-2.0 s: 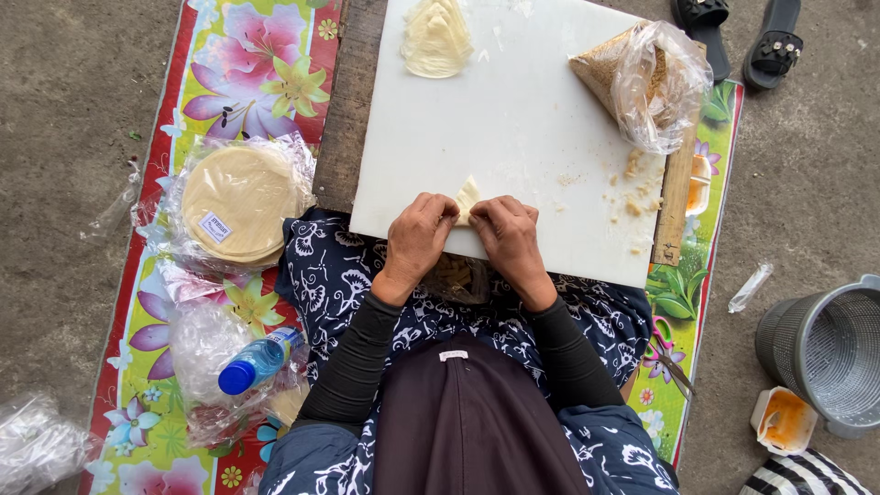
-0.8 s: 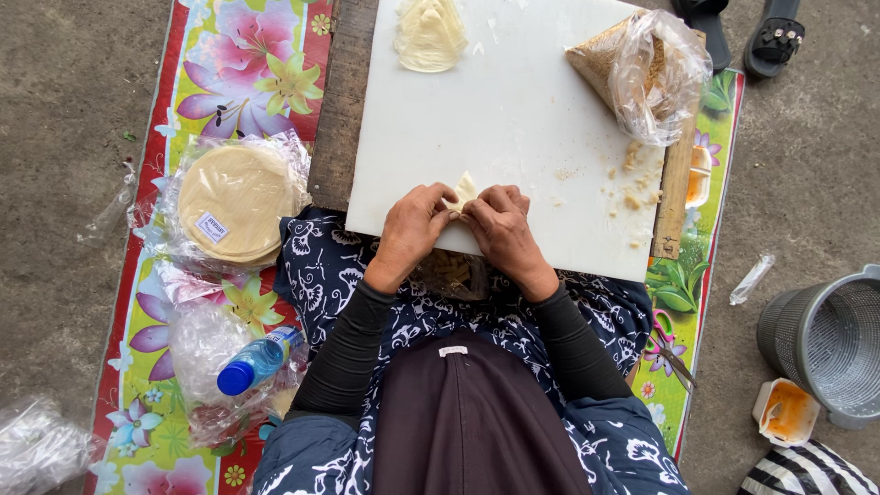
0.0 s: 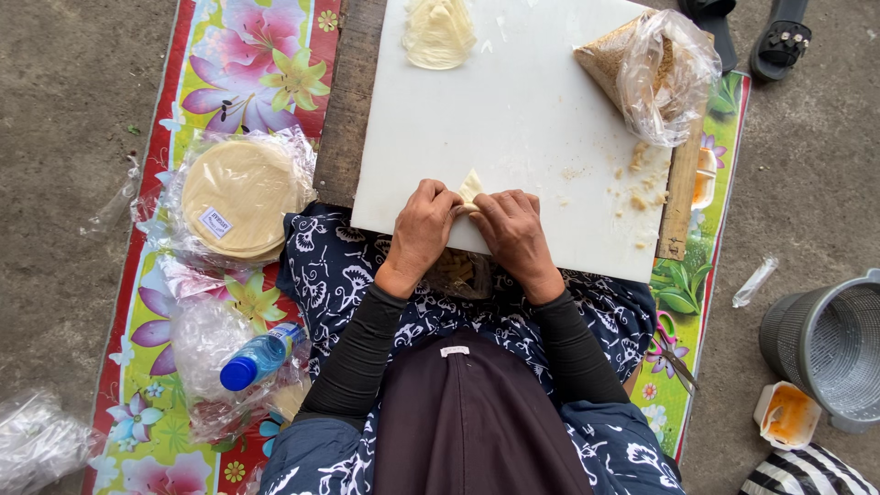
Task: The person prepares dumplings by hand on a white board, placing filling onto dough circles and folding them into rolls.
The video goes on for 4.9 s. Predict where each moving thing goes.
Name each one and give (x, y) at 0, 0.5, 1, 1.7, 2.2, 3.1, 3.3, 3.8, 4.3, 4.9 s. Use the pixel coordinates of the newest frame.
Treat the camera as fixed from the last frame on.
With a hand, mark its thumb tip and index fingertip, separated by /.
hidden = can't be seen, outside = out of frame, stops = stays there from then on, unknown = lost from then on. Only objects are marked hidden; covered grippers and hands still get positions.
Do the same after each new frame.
small dough wrapper roll: (469, 194) (469, 190) (468, 191) (460, 182) (469, 160) (465, 244) (463, 287) hidden hidden hidden
left hand: (463, 207)/(457, 201) (462, 199)/(452, 196) (463, 196)/(457, 193) (453, 178)/(448, 175) (434, 168)/(439, 160) (435, 162)/(441, 156) (432, 161)/(440, 155) (451, 123)/(441, 116) (446, 28)/(427, 30) (457, 115)/(451, 128)
right hand: (470, 214)/(475, 201) (476, 208)/(472, 195) (472, 200)/(474, 191) (459, 202)/(475, 168) (455, 187)/(478, 118) (481, 253)/(483, 247) (471, 294)/(473, 279) (467, 291)/(469, 284) (468, 280)/(468, 271) (469, 277)/(469, 269)

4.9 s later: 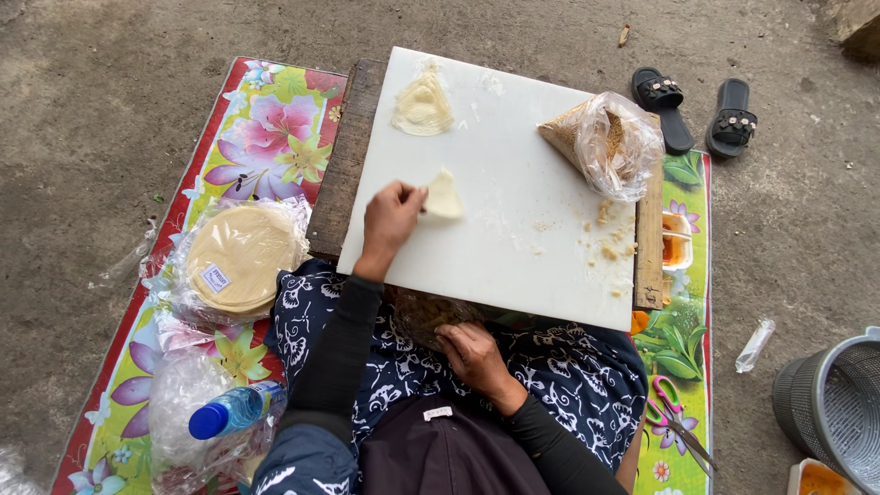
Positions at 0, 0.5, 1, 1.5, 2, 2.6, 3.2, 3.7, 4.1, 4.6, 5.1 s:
small dough wrapper roll: (441, 198) (454, 223) stops
wooden spoon: hidden hidden (612, 145) (605, 139) (605, 138) (612, 152) (461, 223) (450, 225) (456, 224) (471, 216) (628, 145)
left hand: (423, 191)/(420, 204) (433, 226)/(427, 215) (435, 224)/(425, 230) (431, 224)/(422, 224) stops
right hand: (442, 339)/(440, 330) (535, 282)/(537, 281) (616, 163)/(624, 166) (608, 161)/(620, 162) (619, 162)/(618, 165) (646, 173)/(642, 171) (496, 226)/(494, 227) (484, 228)/(487, 228) (490, 228)/(491, 227) (507, 219)/(505, 220) (661, 157)/(658, 157)

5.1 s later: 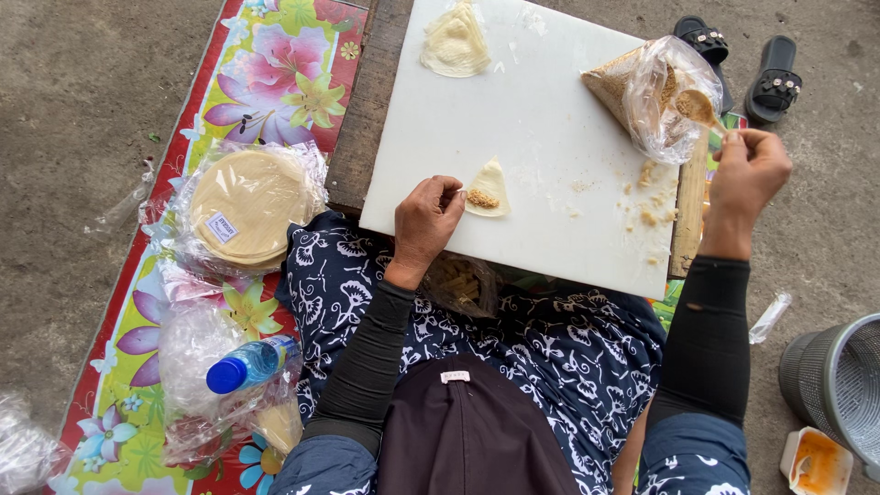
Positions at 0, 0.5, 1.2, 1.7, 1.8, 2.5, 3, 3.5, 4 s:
wooden spoon: (705, 115) (667, 124) stops
left hand: (463, 191)/(458, 186) (466, 199)/(465, 193) (473, 209)/(472, 205) (482, 211)/(478, 204) (481, 211)/(477, 204) (483, 211)/(478, 206) (485, 224)/(481, 209) (485, 223)/(481, 207) (485, 215)/(479, 206)
right hand: (731, 131)/(727, 130) (532, 219)/(537, 206) (513, 213)/(512, 207) (502, 213)/(502, 205) (501, 214)/(501, 205) (491, 218)/(494, 211) stops

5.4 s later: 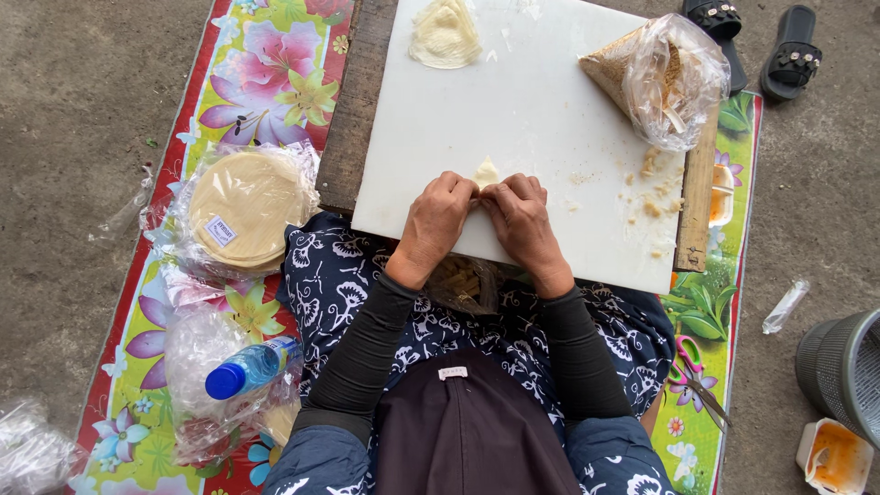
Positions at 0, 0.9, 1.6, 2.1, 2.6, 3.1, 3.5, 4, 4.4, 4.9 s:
small dough wrapper roll: (485, 179) (483, 175) (479, 170) (480, 168) (473, 153) (479, 149) (472, 253) hidden hidden hidden
stack of triangular dough wrappers: (444, 33) (444, 33) (444, 33) (444, 33) (444, 33) (444, 33) (444, 33) (444, 33) (468, 36) (474, 45)
left hand: (474, 200)/(469, 194) (476, 185)/(468, 181) (472, 181)/(464, 178) (472, 167)/(462, 169) (453, 129)/(448, 121) (449, 129)/(448, 122) (440, 126)/(444, 121) (445, 59)/(414, 37) (445, 38)/(425, 24) (451, 31)/(441, 25)
right hand: (482, 203)/(483, 195) (481, 191)/(484, 182) (478, 187)/(483, 181) (477, 201)/(487, 171) (467, 168)/(487, 128) (485, 161)/(488, 141) (487, 264)/(488, 260) (453, 297)/(451, 281) (455, 299)/(448, 289) (457, 298)/(449, 288)

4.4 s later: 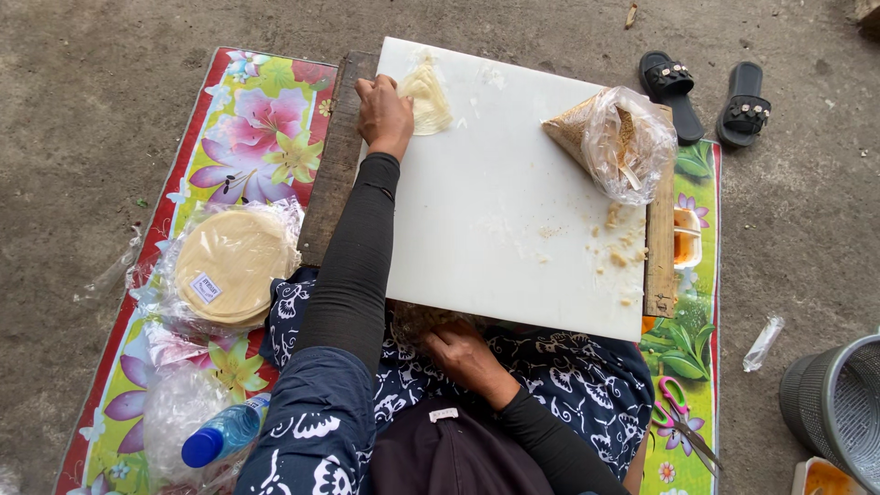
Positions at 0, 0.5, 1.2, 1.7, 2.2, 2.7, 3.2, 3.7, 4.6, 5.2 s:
small dough wrapper roll: hidden hidden hidden hidden (545, 200) (464, 250) stops
stack of triangular dough wrappers: (426, 100) (434, 107) (404, 215) (400, 199) stops
wooden spoon: (626, 164) (626, 164) (626, 164) (626, 164) (626, 164) (626, 164) (626, 155) (625, 141) (597, 179) (485, 256)
left hand: (410, 98)/(391, 87) (416, 92)/(406, 87) (381, 206)/(372, 195) (382, 210)/(369, 193) (382, 211)/(373, 205) (444, 247)/(436, 238) (445, 249)/(441, 244) (445, 248)/(442, 245) (439, 248)/(438, 245) (436, 248)/(436, 248)
right hand: (433, 347)/(425, 336) (435, 345)/(427, 336) (412, 313)/(416, 296) (406, 227)/(411, 223) (540, 217)/(541, 214) (474, 250)/(479, 242) (629, 169)/(644, 163) (647, 156)/(642, 161) (630, 199)/(624, 198) (518, 255)/(519, 253)

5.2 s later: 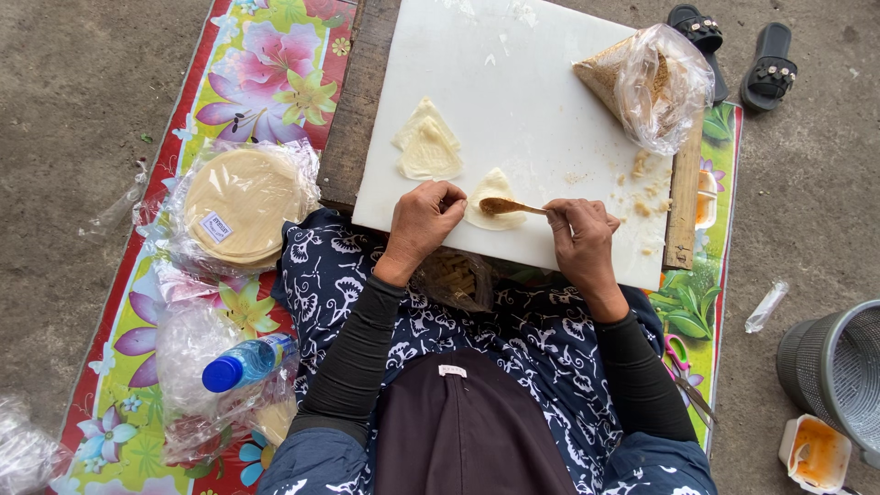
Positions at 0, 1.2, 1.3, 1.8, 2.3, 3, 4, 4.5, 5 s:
wooden spoon: (516, 208) (533, 199) (562, 187) (660, 116) stops
left hand: (462, 201)/(461, 200) (463, 204)/(461, 204) (464, 204)/(462, 204) (465, 207)/(469, 201) (469, 210)/(472, 201) (479, 213)/(479, 203) (488, 229)/(487, 210) (488, 230)/(487, 213) (490, 216)/(485, 207)
right hand: (547, 211)/(547, 209) (570, 213)/(569, 210) (600, 205)/(596, 201) (695, 137)/(711, 118) (523, 220)/(521, 207) (501, 215)/(501, 202) (497, 228)/(495, 213) (501, 222)/(498, 209) (497, 212)/(498, 202)

